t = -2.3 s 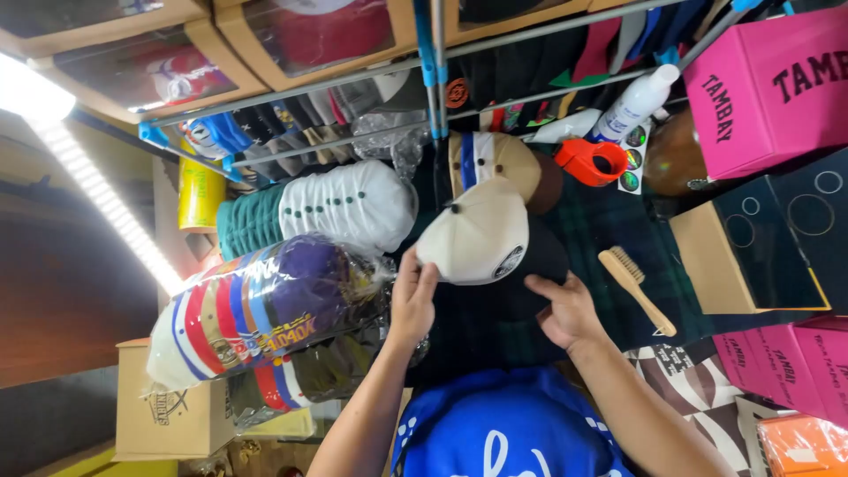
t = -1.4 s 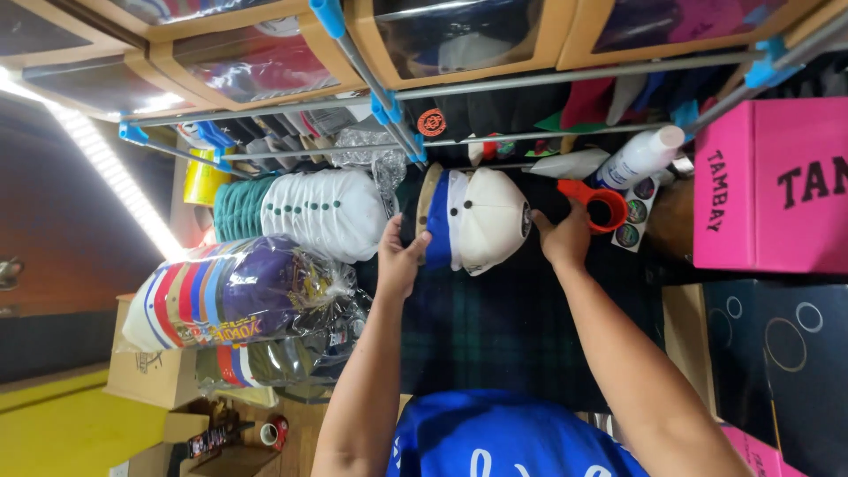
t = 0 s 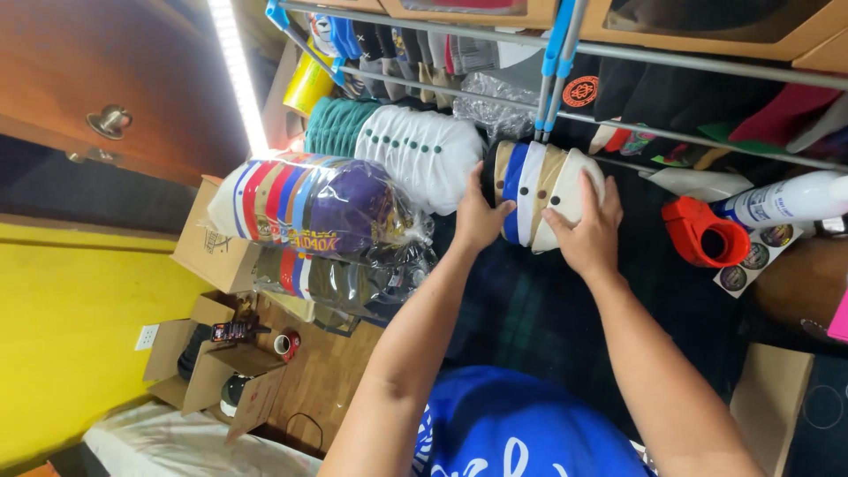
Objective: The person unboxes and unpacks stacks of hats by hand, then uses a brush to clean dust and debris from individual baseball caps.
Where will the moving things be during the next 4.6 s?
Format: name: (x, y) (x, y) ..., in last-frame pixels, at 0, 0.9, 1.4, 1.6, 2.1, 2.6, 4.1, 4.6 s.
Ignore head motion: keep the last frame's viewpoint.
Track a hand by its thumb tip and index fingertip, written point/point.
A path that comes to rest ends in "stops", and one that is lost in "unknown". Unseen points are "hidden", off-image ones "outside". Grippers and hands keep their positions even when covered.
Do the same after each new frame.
cream cap with black brim: (572, 196) (569, 207) (569, 207) (569, 207) (569, 207) (569, 207) (378, 132) (366, 134)
stack of tan, white, blue and black caps: (521, 193) (512, 191) (512, 191) (512, 191) (512, 191) (512, 191) (324, 123) (310, 114)
stack of multicoloured caps: (285, 200) (282, 204) (302, 204) (346, 234) (522, 340) (515, 357) (472, 291) (472, 291)
clear plastic bag: (325, 205) (320, 205) (331, 212) (370, 247) (594, 421) (504, 385) (446, 324) (446, 324)
purple cap with gold embroidery: (360, 205) (350, 204) (369, 222) (417, 277) (591, 421) (518, 372) (468, 338) (468, 338)
left hand: (515, 202)/(480, 161) (234, 212)/(191, 210) (240, 205)/(217, 199) (256, 236)/(241, 230) (478, 309)/(479, 313) (498, 282)/(521, 284) (319, 140)/(327, 123) (320, 135)/(292, 107)
right hand: (544, 215)/(582, 172) (428, 225)/(441, 226) (401, 252)/(418, 232) (468, 312)/(488, 282) outside outside/(498, 432) (384, 176)/(359, 118) (398, 188)/(372, 123)

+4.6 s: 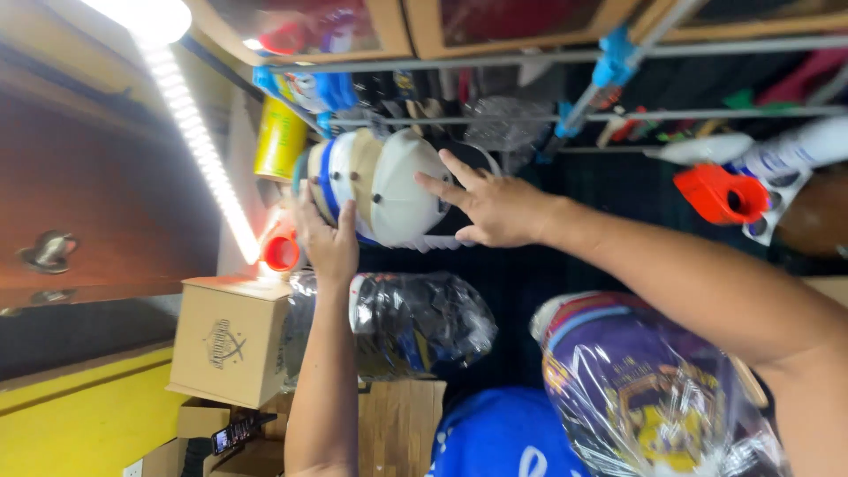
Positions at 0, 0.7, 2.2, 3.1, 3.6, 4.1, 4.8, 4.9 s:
cream cap with black brim: (408, 189) (457, 252) stops
stack of tan, white, blue and black caps: (342, 186) (370, 195) stops
stack of multicoloured caps: (590, 325) (651, 367) (674, 275) (634, 289) (625, 282) (650, 293) (707, 349) (701, 345)
clear plastic bag: (649, 391) (701, 420) (744, 319) (717, 293) (682, 274) (720, 298) (830, 401) (826, 392)
purple cap with gold embroidery: (649, 391) (689, 402) (741, 287) (715, 250) (682, 238) (708, 259) (774, 368) (767, 360)
left hand: (349, 204)/(305, 181) (637, 446)/(608, 337) (673, 328)/(691, 324) (653, 252)/(664, 247) (618, 226)/(630, 221) (668, 284)/(667, 245) (817, 416)/(779, 440) outside
right hand: (462, 239)/(417, 177) (745, 397)/(713, 335) (701, 350)/(711, 320) (660, 267)/(668, 253) (669, 244)/(672, 240) (707, 238)/(718, 248) (801, 332)/outside (821, 324)/(841, 279)

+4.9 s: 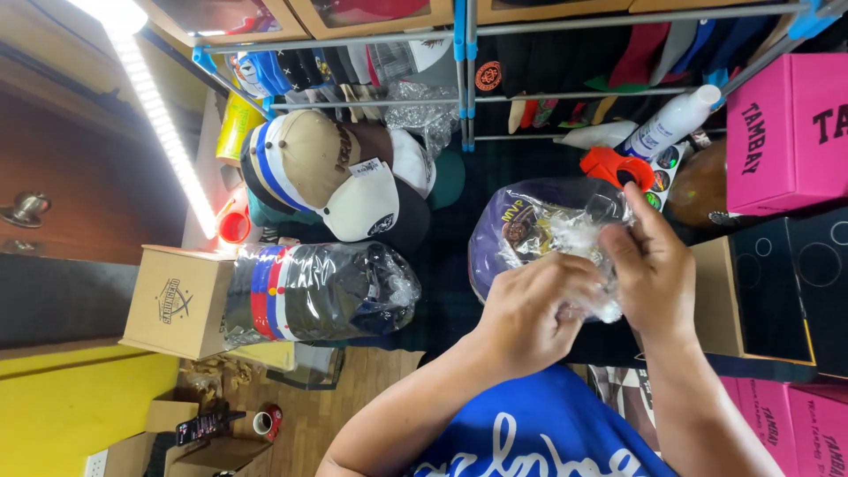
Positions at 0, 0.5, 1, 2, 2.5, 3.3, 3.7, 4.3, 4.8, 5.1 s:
stack of multicoloured caps: (523, 252) (528, 259) (479, 267) (463, 267) (481, 270) (509, 250) (527, 230) (487, 255) (512, 290) (507, 283)
clear plastic bag: (550, 241) (599, 253) (562, 265) (526, 245) (533, 255) (506, 236) (560, 200) (487, 211) (414, 197) (415, 225)
purple cap with gold embroidery: (523, 228) (569, 252) (559, 262) (523, 249) (568, 253) (580, 258) (578, 251) (579, 272) (581, 293) (582, 307)
left hand: (582, 287)/(586, 307) (558, 311)/(527, 218) (534, 315)/(500, 241) (508, 308)/(460, 233) (459, 282)/(427, 257) (471, 217)/(477, 235) (549, 161)/(541, 179) (408, 159)/(429, 165) (277, 180)/(325, 196) (195, 164)/(207, 158)
right hand: (613, 230)/(628, 194) (650, 209)/(643, 208) (657, 231)/(618, 233) (639, 226)/(582, 217) (632, 255)/(604, 247) (571, 298)/(563, 284) (583, 292)/(596, 281) (549, 233)/(535, 224) (510, 216)/(490, 240) (538, 214)/(531, 261)

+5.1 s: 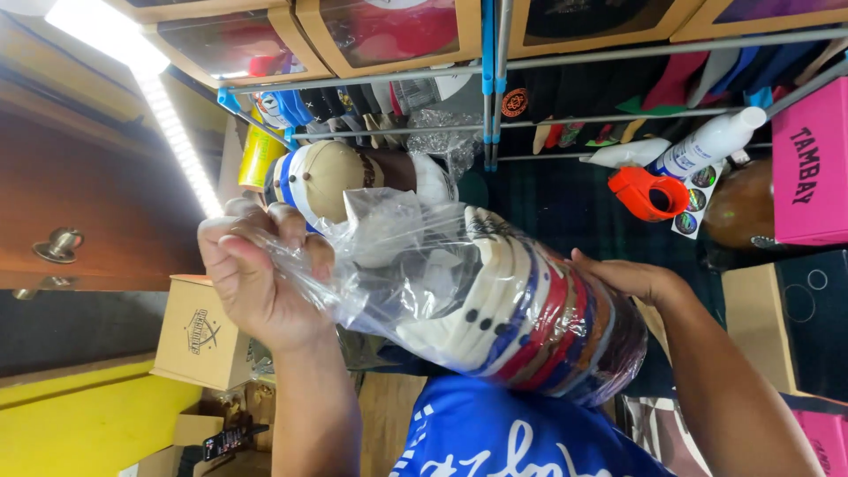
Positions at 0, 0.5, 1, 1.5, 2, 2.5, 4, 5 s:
stack of multicoloured caps: (541, 318) (532, 314) (544, 319) (555, 320) (518, 289) (497, 269) (531, 254) (513, 272)
clear plastic bag: (457, 291) (514, 302) (450, 294) (435, 309) (384, 321) (327, 299) hidden (539, 230)
purple cap with gold embroidery: (623, 347) (600, 340) (619, 343) (630, 348) (592, 329) (568, 308) (634, 292) (621, 295)
left hand: (232, 244)/(244, 236) (475, 299)/(484, 295) (387, 383)/(309, 351) (458, 321)/(450, 324) (477, 306)/(455, 293) (472, 309)/(463, 276) (519, 316)/(518, 302) (453, 249)/(462, 222)
right hand: (573, 248)/(565, 293) (537, 252)/(516, 218) (482, 263)/(488, 270) (478, 248)/(478, 261) (427, 205)/(426, 221) (399, 181)/(395, 197) unknown

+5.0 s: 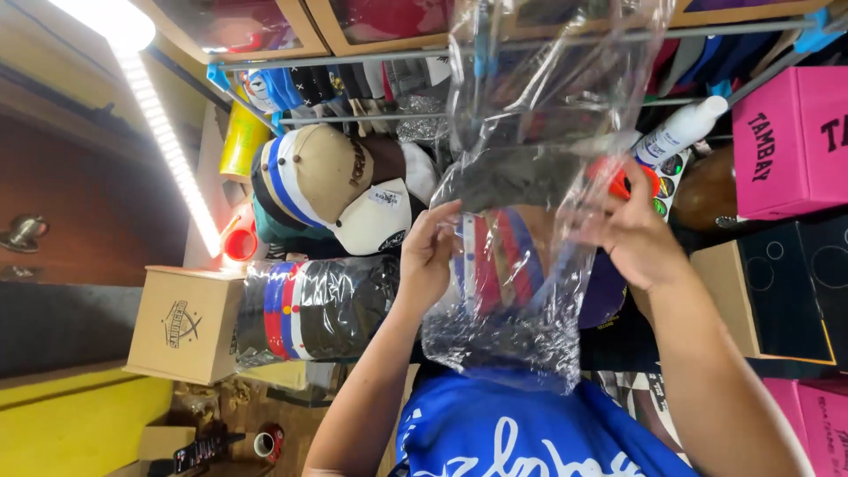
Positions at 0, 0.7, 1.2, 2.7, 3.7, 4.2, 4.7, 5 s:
stack of multicoloured caps: (504, 258) (504, 258) (504, 258) (504, 258) (504, 258) (504, 258) (509, 257) (509, 228)
clear plastic bag: (530, 212) (467, 264) (452, 369) (455, 148) (441, 127) (434, 117) stops
purple cap with gold embroidery: (602, 289) (602, 289) (602, 289) (602, 289) (602, 289) (602, 289) (575, 298) (571, 274)
left hand: (447, 233)/(457, 205) (383, 312)/(388, 325) (344, 408)/(397, 369) (415, 300)/(410, 268) (352, 316)/(355, 309) (416, 293)/(407, 265) (493, 251)/(461, 218) (490, 217)/(463, 179)
right hand: (592, 217)/(624, 156) (538, 320)/(552, 308) (521, 428)/(499, 386) (422, 161)/(426, 135) (383, 103)/(397, 83) (460, 188)/(459, 165) (568, 258)/(602, 240) (572, 256)/(604, 227)

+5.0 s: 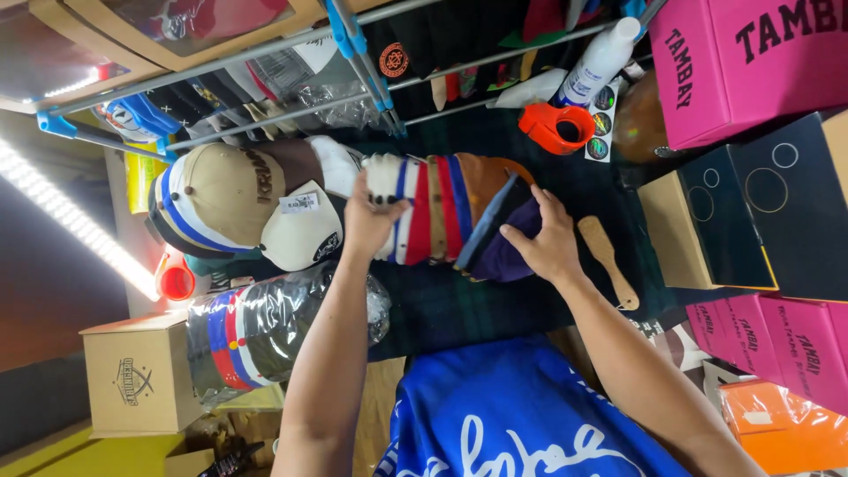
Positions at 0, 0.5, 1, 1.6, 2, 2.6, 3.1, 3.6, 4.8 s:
stack of multicoloured caps: (440, 211) (429, 208) (418, 211) stops
purple cap with gold embroidery: (514, 244) (528, 235) (522, 226) (515, 197) (515, 218) (443, 248) (377, 224) (350, 208) (366, 226)
wooden brush: (607, 260) (607, 260) (607, 260) (607, 260) (607, 260) (607, 260) (607, 260) (592, 210) (550, 206)
left hand: (411, 209)/(374, 173) (522, 272)/(496, 228) (525, 271)/(498, 237) (528, 278)/(528, 246) (531, 292)/(521, 261) (387, 232)/(389, 233) (403, 241)/(407, 233) (325, 282)/(333, 264) (351, 279)/(377, 234)
right hand: (508, 228)/(537, 188) (553, 272)/(581, 259) (585, 248)/(594, 237) (551, 303)/(541, 274) (538, 269)/(527, 284) (525, 278)/(508, 254) (549, 268)/(555, 243) (591, 238)/(605, 215) (550, 223)/(541, 212)

